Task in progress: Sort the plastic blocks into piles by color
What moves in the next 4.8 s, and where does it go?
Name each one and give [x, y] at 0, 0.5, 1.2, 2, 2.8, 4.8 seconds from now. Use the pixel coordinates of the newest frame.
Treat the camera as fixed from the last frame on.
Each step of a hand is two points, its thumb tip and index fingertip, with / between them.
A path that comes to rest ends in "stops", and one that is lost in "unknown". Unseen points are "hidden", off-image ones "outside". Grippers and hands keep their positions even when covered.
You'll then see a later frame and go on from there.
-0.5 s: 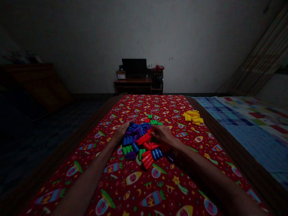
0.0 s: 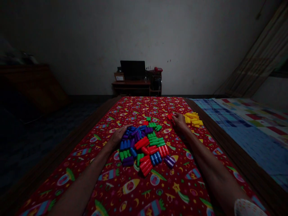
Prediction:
red plastic block: [142, 143] [137, 145] [143, 132] [150, 124] [170, 118] hidden
red plastic block: hidden hidden [150, 138] [150, 138] [152, 128] hidden
purple plastic block: hidden hidden [141, 141] [144, 141] [142, 129] [153, 128]
left hand: [128, 126]/[133, 126] [128, 126]/[134, 127] [142, 135]/[144, 131] [145, 133]/[144, 126] [142, 131]/[144, 129] unknown
right hand: [173, 116]/[174, 114] [143, 146]/[142, 146] [148, 134]/[147, 134] [152, 124]/[153, 128] [154, 131]/[152, 131] [162, 123]/[163, 129]

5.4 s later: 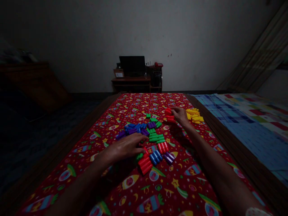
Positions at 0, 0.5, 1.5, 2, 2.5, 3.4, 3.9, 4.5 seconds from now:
red plastic block: [143, 146] [146, 132] [175, 114] [173, 115] hidden hidden hidden hidden
red plastic block: [145, 165] [145, 165] [146, 160] [147, 131] [167, 119] [167, 119] [167, 118] hidden
red plastic block: hidden hidden hidden [145, 157] [147, 153] [168, 118] [163, 118] hidden
red plastic block: [163, 148] [163, 148] [163, 148] [163, 148] [163, 148] [163, 148] [163, 148] [166, 124]
left hand: [144, 148]/[149, 141] [146, 135]/[147, 132] [144, 156]/[147, 155] [146, 132]/[144, 125] [145, 156]/[146, 155] [160, 164]/[162, 153] [148, 144]/[148, 142] [151, 145]/[155, 138]
right hand: [170, 111]/[168, 110] [169, 110]/[168, 112] [179, 113]/[177, 116] [150, 127]/[150, 130] [169, 116]/[168, 114] [170, 114]/[166, 109] [160, 136]/[162, 135] [164, 128]/[161, 120]

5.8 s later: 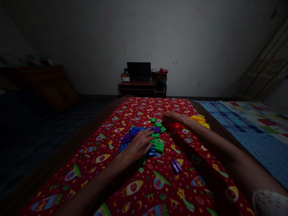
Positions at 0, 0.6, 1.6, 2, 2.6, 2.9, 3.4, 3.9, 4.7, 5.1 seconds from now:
green plastic block: hidden hidden [169, 135] [193, 132] [212, 140] stops
green plastic block: hidden hidden hidden [163, 138] [163, 138] [166, 138] [203, 135] stops
green plastic block: hidden hidden [155, 135] [155, 135] [155, 135] [155, 135] [155, 135] [155, 136] [187, 140] [205, 142]
green plastic block: hidden hidden hidden [173, 148] [173, 148] [173, 148] [173, 148] [173, 148] [173, 148] [177, 142]
right hand: [167, 120]/[163, 120] [149, 122]/[149, 126] [167, 135]/[164, 131] [189, 131]/[190, 133] [181, 133]/[179, 131] [168, 141]/[165, 142] [205, 136]/[202, 132] [154, 137]/[154, 135] [192, 143]/[185, 136] [181, 146]/[173, 139]

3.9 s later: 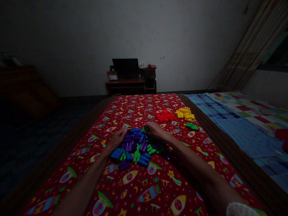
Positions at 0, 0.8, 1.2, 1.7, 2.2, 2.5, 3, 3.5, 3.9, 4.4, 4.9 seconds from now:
green plastic block: [145, 130] [174, 130] [189, 130] [189, 130] [189, 130] [189, 130] [189, 130] [189, 130] hidden hidden hidden
green plastic block: [163, 140] [163, 140] [166, 134] [195, 127] [195, 129] [195, 129] [195, 129] [195, 129] hidden hidden hidden
green plastic block: [150, 139] [150, 139] [150, 139] [150, 139] [149, 140] [149, 141] [153, 134] [152, 134] [175, 112] [195, 125] [194, 125]
left hand: [129, 130]/[132, 130] [129, 131]/[132, 130] [129, 130]/[132, 130] [129, 131]/[132, 130] [129, 131]/[132, 131] [129, 131]/[132, 131] [129, 128]/[132, 129] [148, 140]/[147, 141] [152, 145]/[149, 150] [151, 145]/[153, 138] [151, 143]/[152, 133]
right hand: [146, 132]/[145, 130] [179, 133]/[174, 128] [170, 136]/[163, 131] [196, 124]/[192, 123] [150, 152]/[147, 146] [153, 155]/[149, 147] [155, 132]/[155, 129] [152, 133]/[154, 133] [176, 112]/[174, 114] [196, 124]/[196, 125] [166, 131]/[163, 134]

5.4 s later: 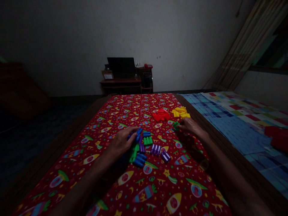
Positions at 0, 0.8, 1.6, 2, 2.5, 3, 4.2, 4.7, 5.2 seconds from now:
green plastic block: [148, 141] [150, 143] [183, 127] [184, 127] hidden hidden hidden hidden hidden
green plastic block: [133, 156] [137, 147] [140, 146] [144, 148] [186, 123] [187, 124] hidden hidden hidden
green plastic block: hidden hidden hidden hidden [141, 147] [142, 146] [141, 147] [151, 137] [155, 144]
left hand: [136, 134]/[139, 131] [133, 152]/[135, 147] [139, 143]/[141, 132] [148, 141]/[144, 130] [139, 153]/[145, 148] [138, 149]/[145, 146] [128, 130]/[129, 130] [124, 132]/[128, 131] [117, 157]/[120, 150]
right hand: [178, 126]/[181, 129] [150, 147]/[144, 143] [185, 128]/[182, 124] [149, 152]/[143, 142] [187, 120]/[190, 123] [189, 118]/[191, 121] [144, 151]/[142, 146] [157, 132]/[157, 136] [160, 147]/[158, 145]

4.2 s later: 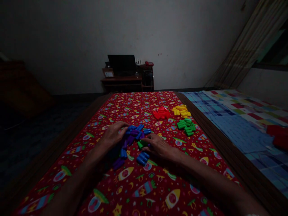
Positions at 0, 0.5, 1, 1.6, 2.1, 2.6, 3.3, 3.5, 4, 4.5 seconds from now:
green plastic block: [141, 145] [151, 135] [155, 141] [184, 127] [187, 130] hidden hidden hidden hidden hidden
green plastic block: [122, 153] [122, 153] [120, 152] [121, 142] [127, 139] [133, 141] [195, 128] [193, 132] stops
blue plastic block: [147, 131] [147, 131] [147, 131] [147, 131] [147, 131] [147, 131] [147, 131] [147, 131] [147, 131] [143, 140]
blue plastic block: hidden hidden hidden hidden hidden hidden [139, 128] [139, 128] [139, 128] [135, 140]
left hand: [128, 128]/[130, 128] [125, 130]/[129, 128] [117, 153]/[121, 147] [121, 147]/[122, 142] [130, 139]/[131, 139] [135, 141]/[135, 141] [119, 132]/[122, 131] [117, 133]/[119, 129] [124, 129]/[127, 125] [132, 141]/[137, 137]
right hand: [144, 149]/[142, 143] [157, 130]/[157, 134] [160, 145]/[158, 143] [180, 131]/[184, 136] [167, 136]/[168, 139] [149, 150]/[147, 143] [198, 128]/[194, 129] [198, 131]/[195, 130] [153, 131]/[150, 126] [145, 145]/[137, 139]

